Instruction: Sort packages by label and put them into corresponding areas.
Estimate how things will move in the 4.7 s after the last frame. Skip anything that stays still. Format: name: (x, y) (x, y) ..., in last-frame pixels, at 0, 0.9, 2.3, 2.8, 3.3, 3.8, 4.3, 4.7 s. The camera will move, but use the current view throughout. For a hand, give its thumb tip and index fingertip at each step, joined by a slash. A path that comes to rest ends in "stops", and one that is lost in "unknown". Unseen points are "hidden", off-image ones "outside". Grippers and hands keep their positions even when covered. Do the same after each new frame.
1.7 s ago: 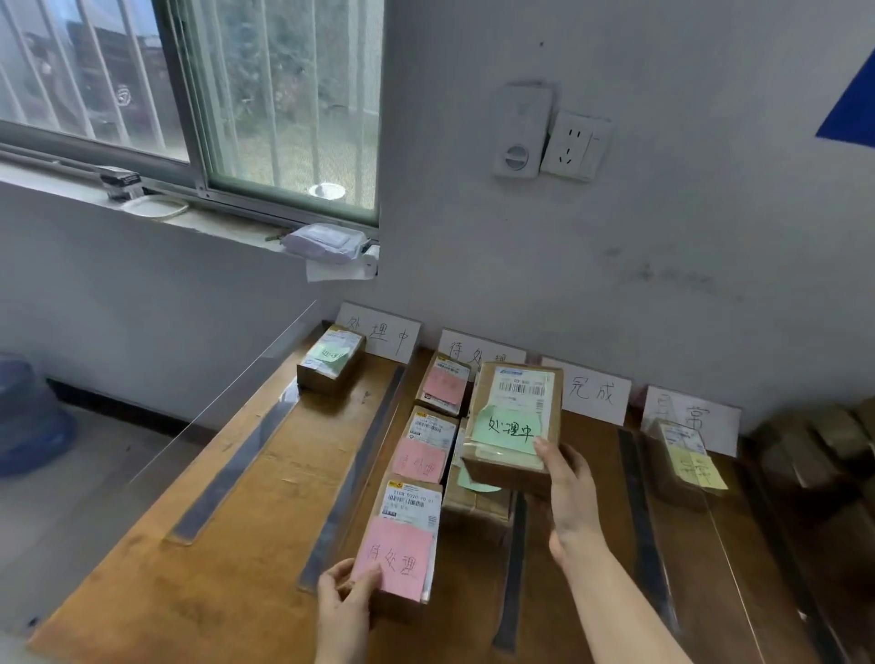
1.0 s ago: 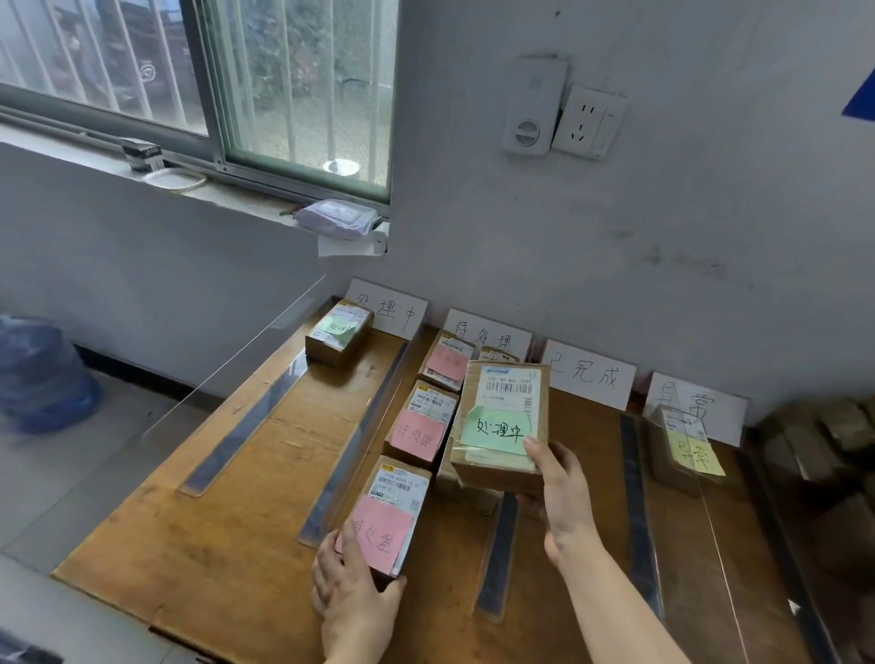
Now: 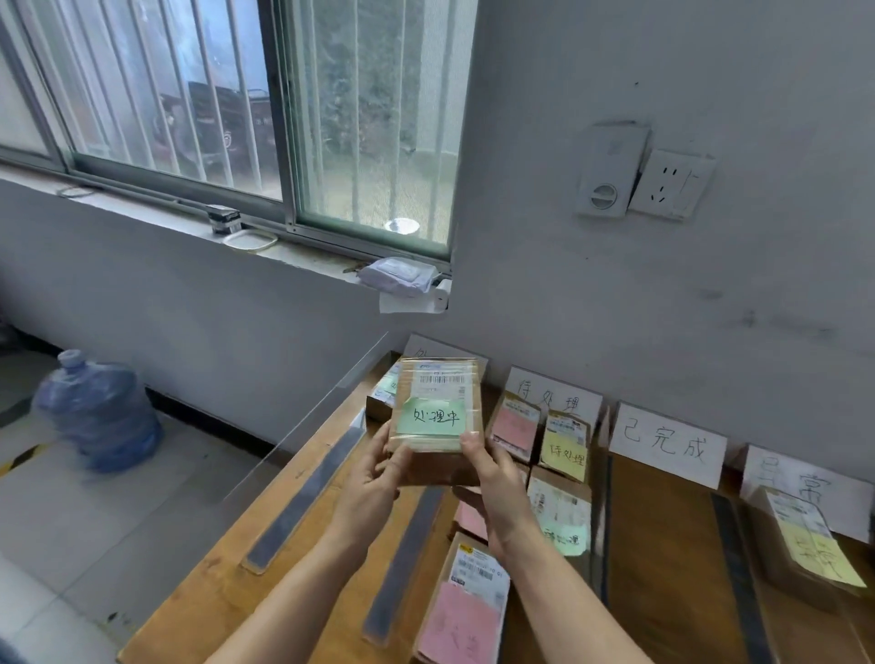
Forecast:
box with shipping label and green 处理中 note: (437, 415) (432, 399) (450, 404) (452, 394) stops
left hand: (409, 442)/(400, 412) (378, 419)/(396, 388) (380, 425)/(397, 391) (425, 399)/(435, 382) (584, 473)/(600, 458) outside outside outside
right hand: (461, 436)/(462, 430) (428, 398)/(456, 402) (421, 418)/(441, 398) (455, 401)/(475, 381) (684, 544)/(709, 501) outside outside outside

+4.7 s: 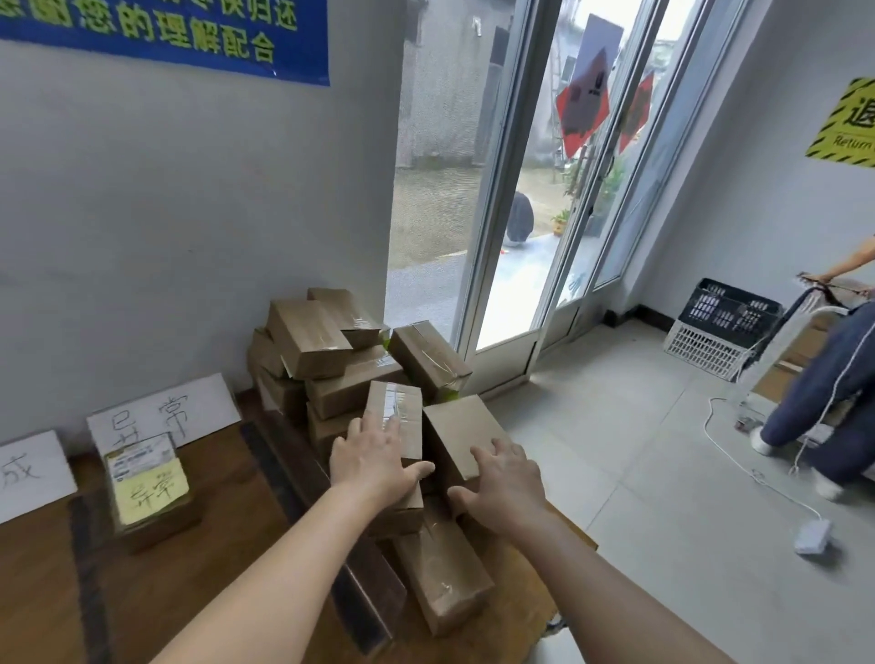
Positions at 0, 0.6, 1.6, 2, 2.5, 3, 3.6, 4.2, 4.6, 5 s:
small box with green 异常 note: (395, 420) (397, 414) (387, 425) (374, 444) (354, 519) (394, 518) (380, 491) (286, 504) (246, 464) (240, 448)
larger plain box with green 处理中 note: (465, 435) (471, 445) (480, 433) (458, 423) (429, 437) (445, 432) (459, 431) (386, 420) (333, 404) (323, 413)
left hand: (434, 456)/(396, 405) (417, 430)/(383, 407) (375, 464)/(383, 436) (414, 479)/(371, 454) (386, 577)/(298, 510) (364, 494)/(366, 511) (378, 492)/(362, 498) (300, 498)/(284, 490) (246, 457)/(198, 458) (231, 441)/(194, 438)
right hand: (447, 483)/(470, 446) (493, 448)/(506, 419) (518, 445)/(503, 429) (506, 447)/(485, 421) (473, 462)/(467, 427) (487, 460)/(486, 428) (504, 466)/(494, 424) (428, 438)/(429, 402) (364, 416)/(372, 389) (350, 424)/(353, 399)

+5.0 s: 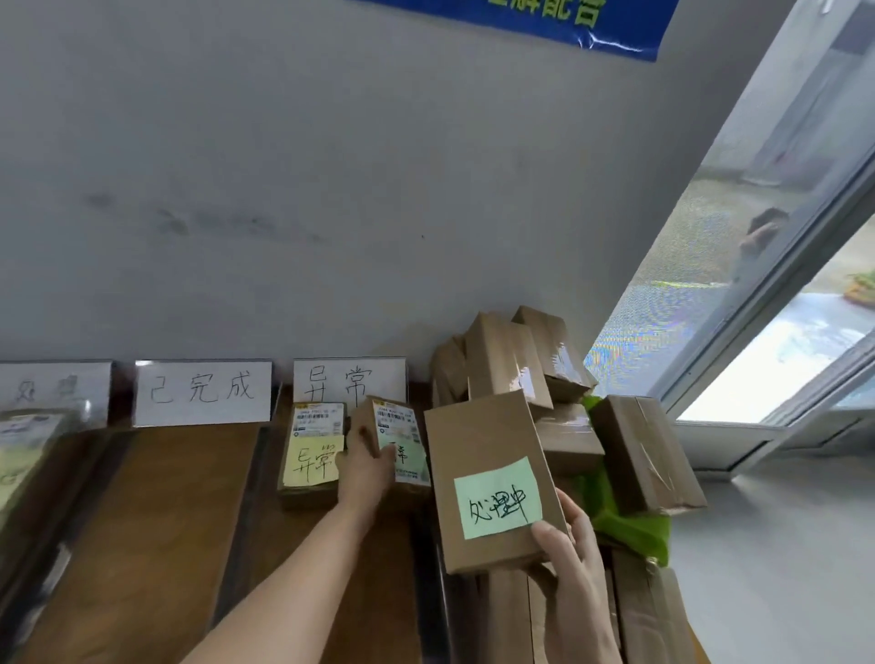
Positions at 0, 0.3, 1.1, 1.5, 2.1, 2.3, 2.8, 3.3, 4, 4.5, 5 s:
larger plain box with green 处理中 note: (494, 481) (487, 480) (483, 480) (483, 521) outside hidden hidden hidden outside outside outside
left hand: (391, 447)/(362, 424) (385, 463)/(368, 435) (388, 480)/(397, 430) (388, 481)/(386, 426) outside outside outside unknown
right hand: (531, 542)/(537, 482) (528, 542)/(530, 487) (524, 545)/(527, 488) (507, 557)/(515, 503) outside/(395, 638) outside outside outside outside outside outside

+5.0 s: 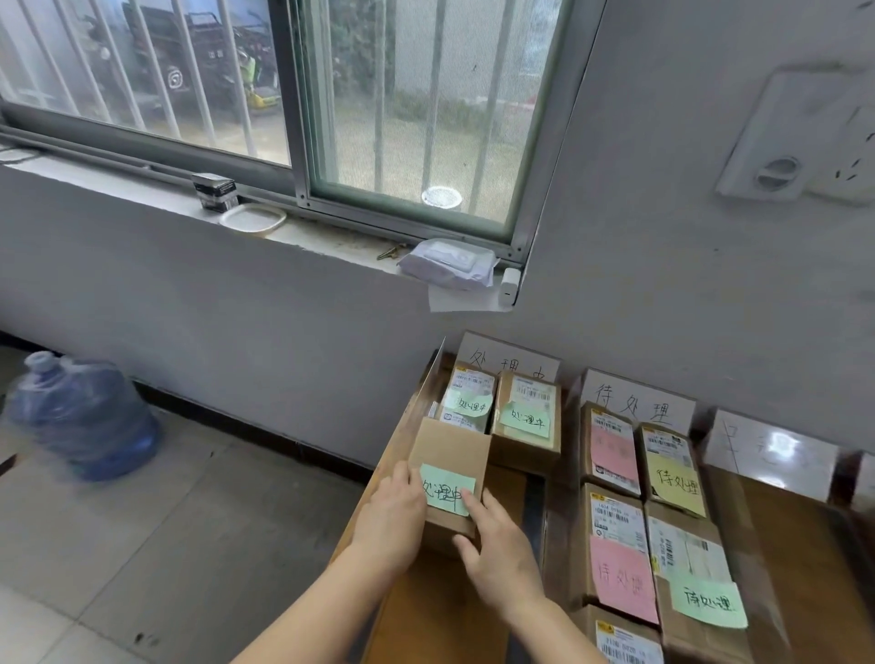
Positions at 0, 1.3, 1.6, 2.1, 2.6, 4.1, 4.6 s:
larger plain box with green 处理中 note: (446, 479) (426, 473) stops
left hand: (412, 502)/(418, 467) outside outside outside outside outside outside
right hand: (453, 529)/(464, 478) outside outside outside outside outside unknown

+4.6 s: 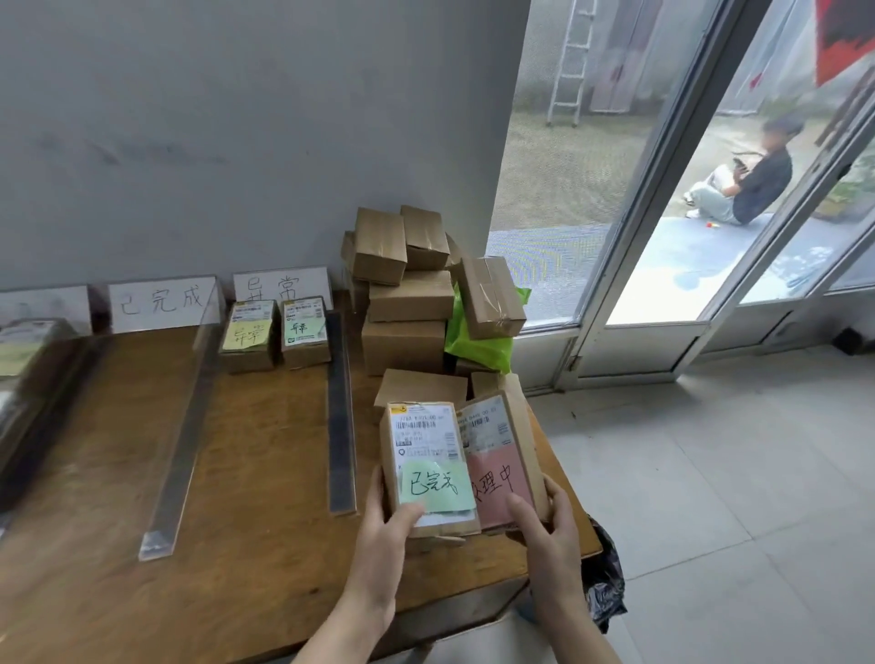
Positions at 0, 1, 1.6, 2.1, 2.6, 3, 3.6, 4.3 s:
small box with green 已完成 note: (428, 467) (138, 448) outside outside outside (91, 360) (113, 357) (105, 346)
small box with pink 处理中 note: (500, 459) (223, 416) outside outside (35, 337) (92, 320) (107, 320) (111, 324)
left hand: (434, 497)/(408, 458) (89, 498)/(75, 475) outside outside outside (44, 365)/(36, 364) (116, 363)/(70, 351) (100, 368)/(66, 335)
right hand: (499, 497)/(523, 474) (223, 458)/(276, 426) outside/(53, 458) outside (26, 358)/(83, 347) (82, 335)/(133, 330) (101, 325)/(152, 327) (111, 333)/(152, 331)

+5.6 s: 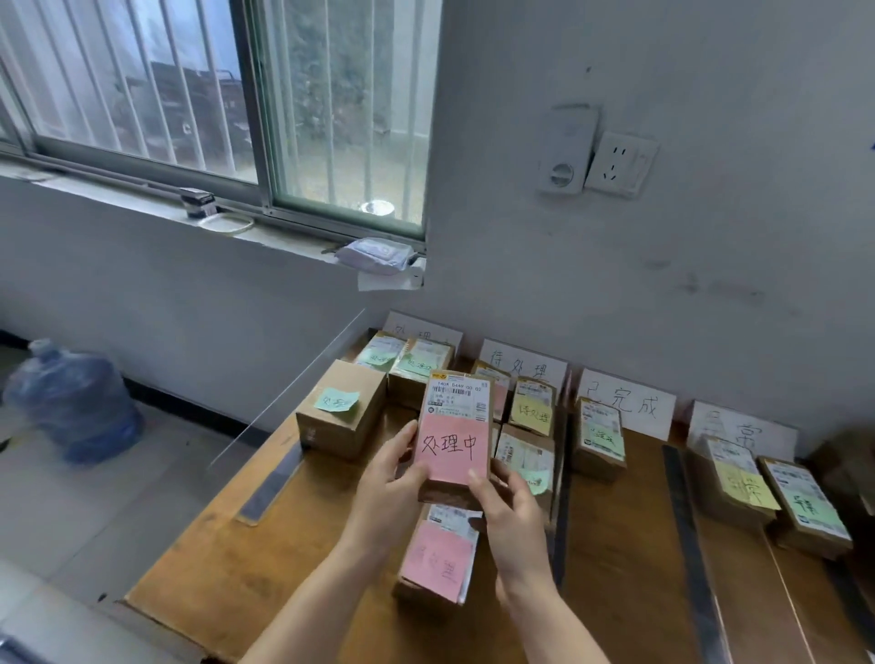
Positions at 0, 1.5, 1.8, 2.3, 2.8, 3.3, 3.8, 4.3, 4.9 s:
small box with pink 处理中 note: (454, 433) (395, 423) (400, 427) (398, 424) (398, 424) (398, 424) hidden hidden hidden
left hand: (427, 457)/(419, 418) (336, 429)/(349, 398) (336, 429)/(349, 397) (348, 409)/(358, 399) (476, 447)/(498, 429) (774, 658)/(779, 609) outside outside outside
right hand: (462, 462)/(477, 450) (390, 439)/(412, 420) (378, 452)/(398, 424) (372, 429)/(395, 400) (517, 499)/(549, 469) outside outside outside outside

